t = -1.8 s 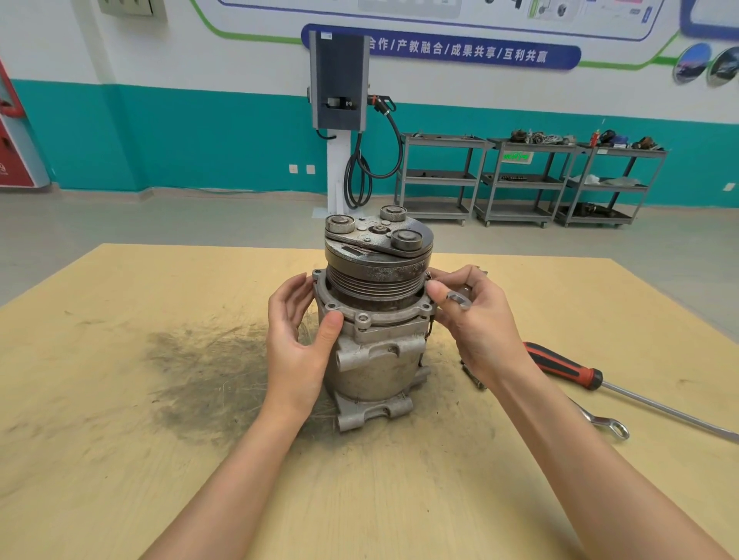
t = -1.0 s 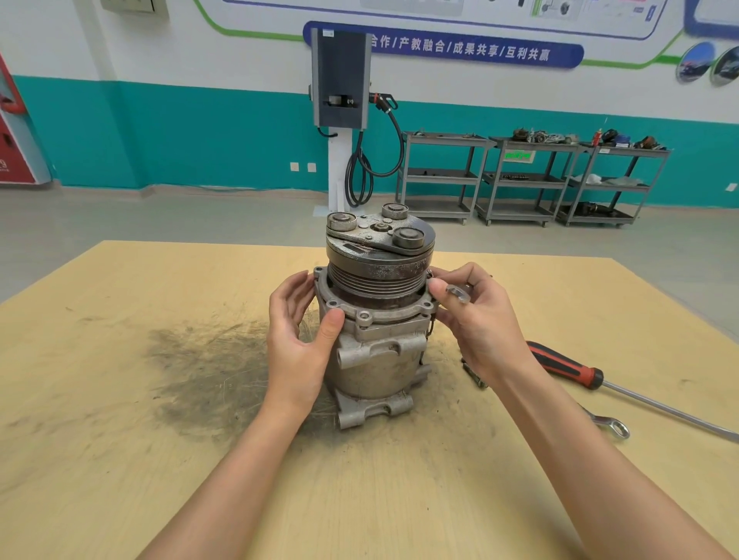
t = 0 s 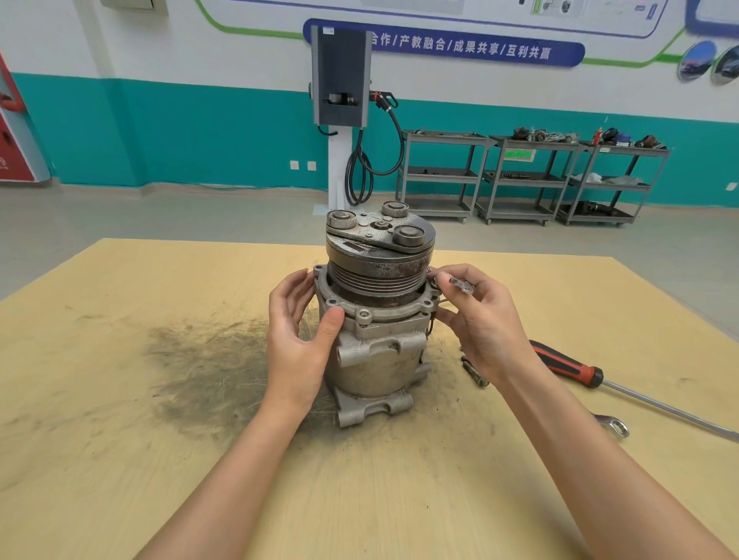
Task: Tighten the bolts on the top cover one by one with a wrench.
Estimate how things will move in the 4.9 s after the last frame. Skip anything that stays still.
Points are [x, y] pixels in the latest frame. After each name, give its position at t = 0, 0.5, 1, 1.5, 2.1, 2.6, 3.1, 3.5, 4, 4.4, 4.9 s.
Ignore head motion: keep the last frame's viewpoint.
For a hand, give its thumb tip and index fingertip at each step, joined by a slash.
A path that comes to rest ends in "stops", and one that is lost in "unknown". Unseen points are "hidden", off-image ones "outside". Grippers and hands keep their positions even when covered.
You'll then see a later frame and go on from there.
silver open-end wrench: [463, 285] [463, 286] [466, 288] [465, 287] [461, 289] [461, 289] [459, 287] [473, 288] [534, 249] [512, 258] [467, 256]
right hand: [436, 277]/[429, 278] [430, 280]/[428, 283] [429, 279]/[439, 283] [430, 276]/[435, 281] [430, 281]/[428, 283] [429, 282]/[438, 284] [428, 279]/[431, 282] [440, 268]/[453, 285] [515, 234]/[500, 237] [519, 249]/[497, 253] [475, 239]/[462, 251]

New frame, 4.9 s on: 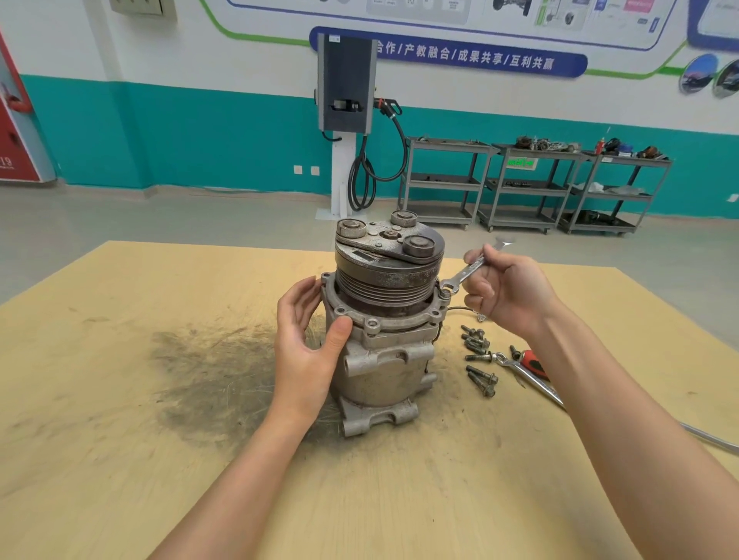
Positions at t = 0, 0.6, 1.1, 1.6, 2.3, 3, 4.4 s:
silver open-end wrench: [475, 266] [533, 300] [507, 300] [499, 267] [457, 261] [445, 261] [441, 346]
right hand: [482, 249]/[470, 261] [518, 279]/[501, 294] [472, 278]/[467, 292] [504, 245]/[486, 266] [451, 239]/[450, 259] [430, 241]/[433, 261] [426, 314]/[440, 327]

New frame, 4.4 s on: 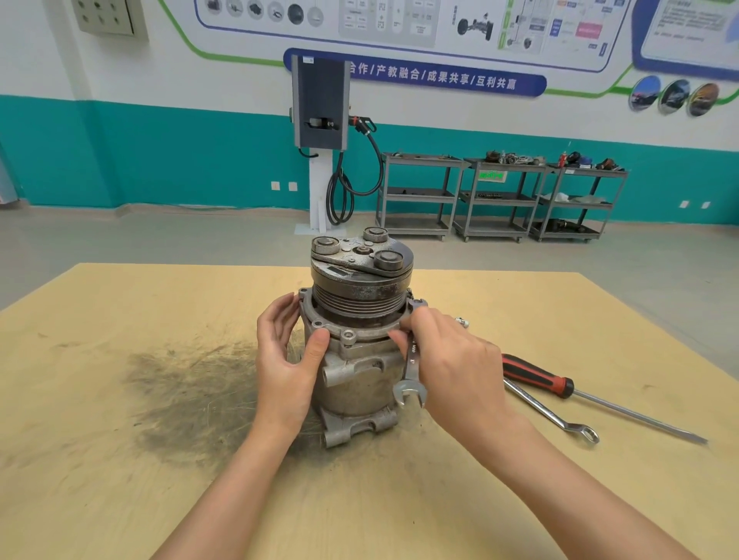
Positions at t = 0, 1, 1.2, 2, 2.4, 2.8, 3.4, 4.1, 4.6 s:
silver open-end wrench: [413, 352] [435, 352] [437, 346] [487, 334] [444, 343] [458, 351] [435, 349] [499, 346] [494, 347]
left hand: [326, 328]/[295, 293] [327, 328]/[295, 293] [327, 326]/[295, 293] [326, 328]/[296, 294] [327, 326]/[296, 293] [326, 325]/[296, 293] [326, 326]/[297, 293] [330, 329]/[282, 291] [337, 391]/[259, 302]
right hand: [398, 323]/[412, 335] [407, 328]/[412, 330] [413, 323]/[414, 323] [456, 313]/[439, 323] [417, 321]/[417, 320] [431, 325]/[423, 325] [412, 323]/[414, 324] [477, 315]/[478, 349] [483, 332]/[481, 343]

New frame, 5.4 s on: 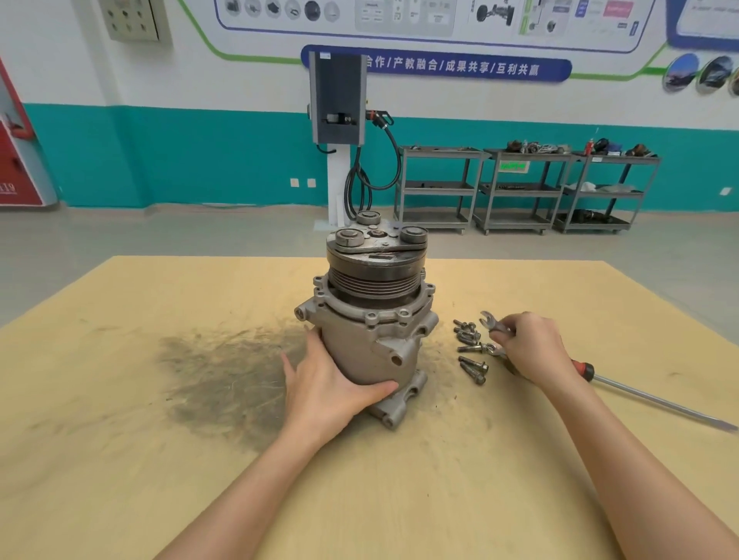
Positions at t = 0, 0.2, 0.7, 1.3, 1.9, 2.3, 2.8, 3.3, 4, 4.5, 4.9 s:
silver open-end wrench: [513, 333] [504, 316] [482, 317] [499, 264] [478, 271] [471, 278] stops
steel hex bolt: hidden hidden hidden [452, 264] [437, 275] [432, 275] stops
right hand: [497, 330]/[496, 331] [476, 315]/[480, 319] [460, 324]/[465, 324] [451, 253]/[449, 259] [430, 255]/[440, 264] [431, 265]/[427, 272] [432, 262]/[434, 276] [434, 271]/[426, 271] [432, 273]/[427, 268] [429, 272]/[434, 274] [427, 273]/[431, 275]

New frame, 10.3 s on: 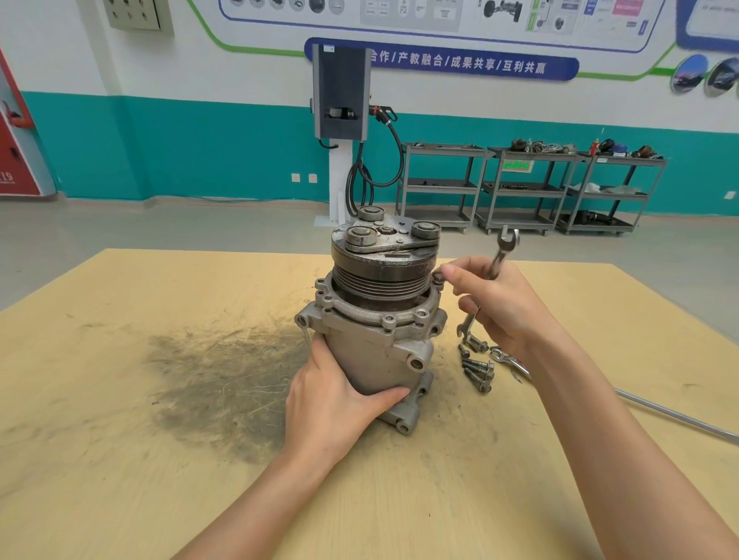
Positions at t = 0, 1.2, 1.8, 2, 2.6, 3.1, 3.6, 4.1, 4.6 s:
silver open-end wrench: [487, 282] [488, 282] [482, 283] [488, 282] [483, 282] [484, 283] [486, 283] [509, 273] [537, 257]
right hand: [437, 271]/[438, 280] [438, 274]/[435, 275] [434, 275]/[442, 285] [440, 274]/[433, 274] [433, 277]/[439, 284] [432, 278]/[439, 281] [436, 279]/[433, 277] [496, 230]/[458, 266] [514, 251]/[506, 251]

